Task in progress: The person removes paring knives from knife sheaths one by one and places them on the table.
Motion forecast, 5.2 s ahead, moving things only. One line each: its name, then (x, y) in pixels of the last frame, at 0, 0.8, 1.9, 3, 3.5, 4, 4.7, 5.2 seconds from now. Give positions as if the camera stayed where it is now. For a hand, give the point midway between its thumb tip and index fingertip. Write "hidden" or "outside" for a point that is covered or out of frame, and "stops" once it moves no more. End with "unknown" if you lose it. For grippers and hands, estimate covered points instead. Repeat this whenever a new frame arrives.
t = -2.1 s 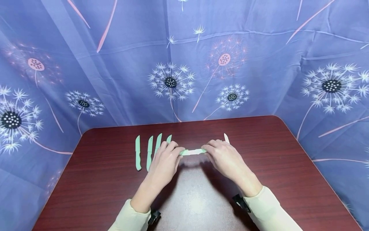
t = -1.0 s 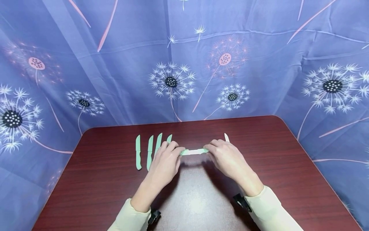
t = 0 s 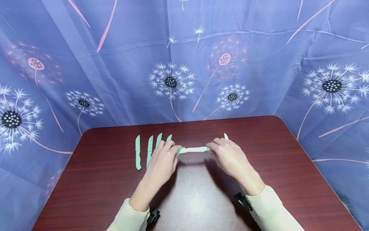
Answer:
green-handled paring knife: (205, 149) (209, 142) (215, 140) (217, 146) stops
green knife sheath: (179, 151) (178, 150) (189, 145) (206, 143) hidden hidden hidden hidden
left hand: (181, 151) (179, 150) (193, 145) (207, 142) (209, 143) stops
right hand: (211, 150) (216, 146) (219, 145) (221, 151) (220, 151) stops

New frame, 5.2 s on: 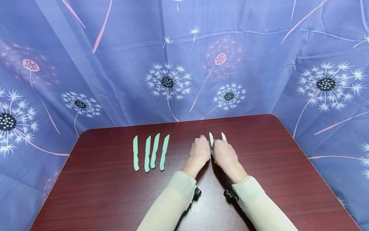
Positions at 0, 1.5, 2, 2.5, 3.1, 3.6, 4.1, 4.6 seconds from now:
green-handled paring knife: (164, 153) (164, 153) (164, 153) (164, 153) (164, 153) (167, 150) (170, 150) (177, 149)
left hand: (208, 144) (180, 134) (170, 137) (170, 140) (171, 140) (170, 137) (168, 131) (168, 133)
right hand: (215, 150) (192, 154) (172, 163) (165, 163) (167, 159) (171, 159) (176, 157) (181, 153)

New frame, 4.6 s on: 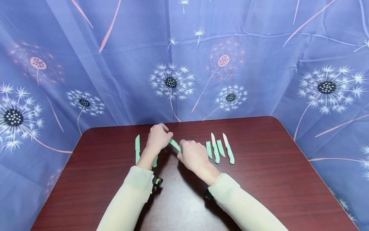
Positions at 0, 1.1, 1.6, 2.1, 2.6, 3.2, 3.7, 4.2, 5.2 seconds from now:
green-handled paring knife: (179, 148) (192, 146) (195, 150) (194, 154) (194, 152) stops
green knife sheath: (172, 142) (183, 145) (185, 150) (185, 155) (185, 153) (184, 152) stops
left hand: (171, 132) (183, 145) (185, 151) (185, 155) (184, 153) (184, 152) stops
right hand: (183, 152) (199, 149) (203, 151) (201, 155) (199, 152) stops

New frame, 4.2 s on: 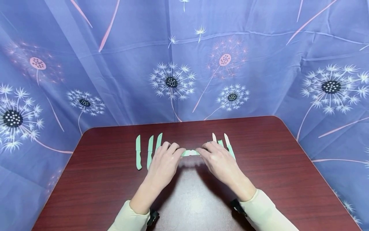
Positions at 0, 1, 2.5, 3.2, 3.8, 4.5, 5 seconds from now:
green-handled paring knife: (195, 153) (197, 152) (197, 151) (198, 151) (199, 150) (203, 149) (206, 145)
green knife sheath: (184, 153) (182, 153) (181, 152) (180, 151) (179, 151) (175, 148) (176, 148)
left hand: (184, 154) (182, 153) (180, 152) (179, 151) (178, 150) stops
right hand: (201, 152) (202, 151) (203, 151) (204, 151) (205, 150) (208, 149) (211, 148)

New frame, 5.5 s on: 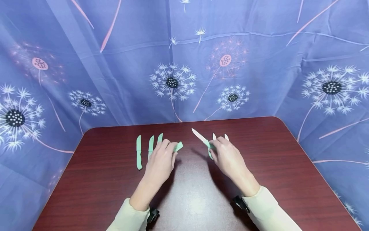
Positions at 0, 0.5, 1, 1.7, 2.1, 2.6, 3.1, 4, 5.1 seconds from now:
green knife sheath: (178, 148) (184, 146) (189, 145) (194, 146) (195, 146) (196, 146) (197, 146) (197, 146) (196, 149)
left hand: (178, 149) (186, 147) (191, 145) (196, 146) (198, 147) (199, 148) (198, 147) (197, 145) (184, 141)
right hand: (212, 148) (210, 148) (207, 151) (205, 152) (203, 152) (205, 152) (206, 151) (205, 151) (202, 152)

